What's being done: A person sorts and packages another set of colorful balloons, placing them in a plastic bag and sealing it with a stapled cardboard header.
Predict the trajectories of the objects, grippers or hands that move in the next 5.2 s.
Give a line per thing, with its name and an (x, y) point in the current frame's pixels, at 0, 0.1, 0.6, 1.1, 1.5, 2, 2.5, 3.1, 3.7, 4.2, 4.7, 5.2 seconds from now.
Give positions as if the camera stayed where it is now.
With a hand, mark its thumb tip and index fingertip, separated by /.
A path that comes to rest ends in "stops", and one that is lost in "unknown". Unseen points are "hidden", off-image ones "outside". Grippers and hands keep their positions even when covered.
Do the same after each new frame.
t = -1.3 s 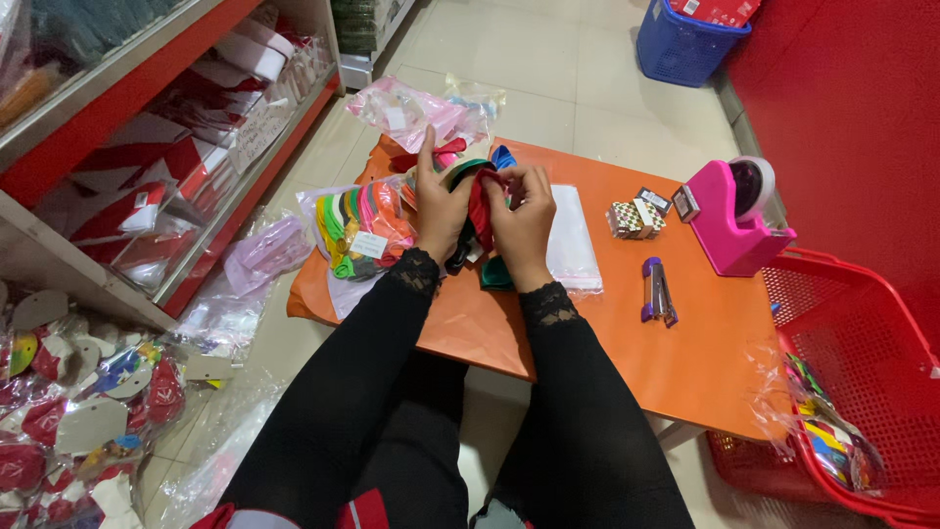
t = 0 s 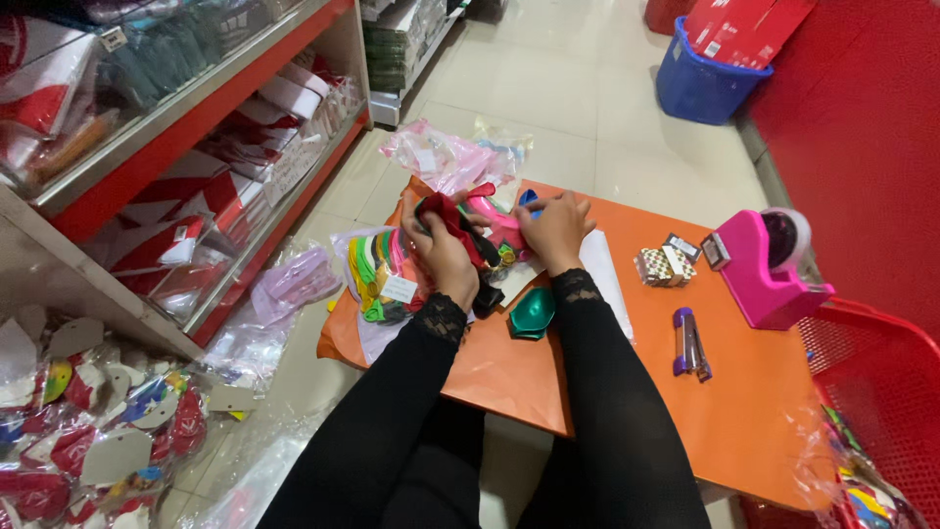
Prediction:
stack of red, green and black balloons: (452, 228) (460, 223) (501, 221) (506, 237) (500, 226) (555, 225) (563, 240) (558, 231) (536, 223) (549, 225) (552, 224) (569, 245)
blue balloon: (529, 201) (524, 198) (526, 239) (559, 227) (513, 228) (569, 231) (580, 242) (558, 300) (567, 291) (564, 263) (556, 257) (570, 260)
left hand: (442, 201)/(415, 182) (431, 203)/(408, 188) (496, 220)/(466, 178) (504, 226)/(500, 195) (518, 228)/(497, 193) (575, 213)/(547, 182) (564, 224)/(527, 202) (546, 227)/(497, 189) (520, 212)/(475, 187) (539, 218)/(497, 189) (538, 222)/(495, 184) (567, 228)/(529, 185)
right hand: (516, 213)/(525, 215) (529, 203)/(534, 207) (505, 247)/(505, 250) (552, 243)/(551, 252) (507, 264)/(510, 261) (577, 234)/(597, 214) (585, 237)/(595, 221) (590, 247)/(578, 240) (567, 294)/(559, 271) (574, 231)/(580, 238) (562, 251)/(564, 233) (589, 239)/(603, 235)

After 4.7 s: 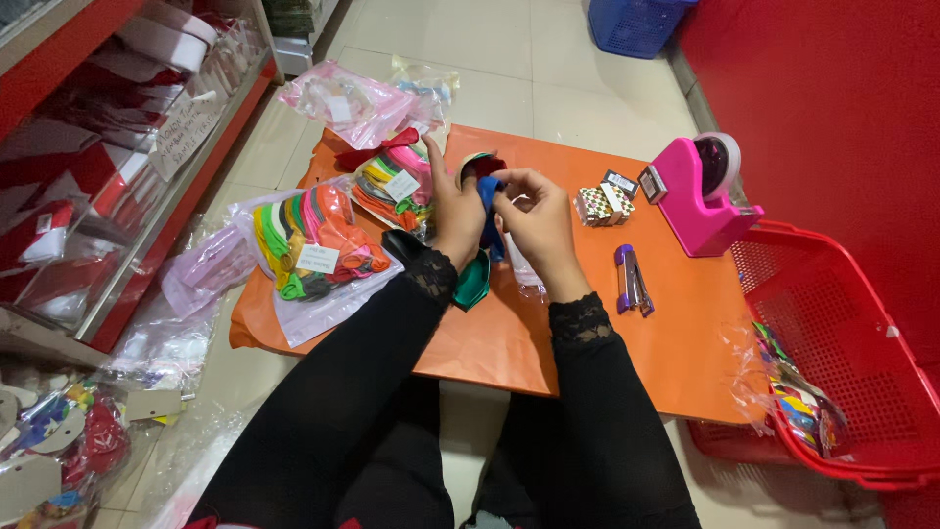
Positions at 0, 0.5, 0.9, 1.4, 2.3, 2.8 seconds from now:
stack of red, green and black balloons: (482, 173) (500, 194) (484, 188) (513, 194) (504, 205) (480, 190)
blue balloon: (489, 209) (503, 210) (502, 211) (513, 211) (506, 220) (484, 217)
left hand: (467, 173)/(415, 134) (497, 176)/(453, 132) (467, 148)/(486, 136) (533, 188)/(515, 143) (508, 177)/(517, 155) (485, 167)/(493, 156)
right hand: (494, 202)/(494, 182) (520, 186)/(534, 180) (520, 186)/(520, 186) (522, 182)/(539, 190) (515, 174)/(524, 181) (494, 197)/(499, 188)

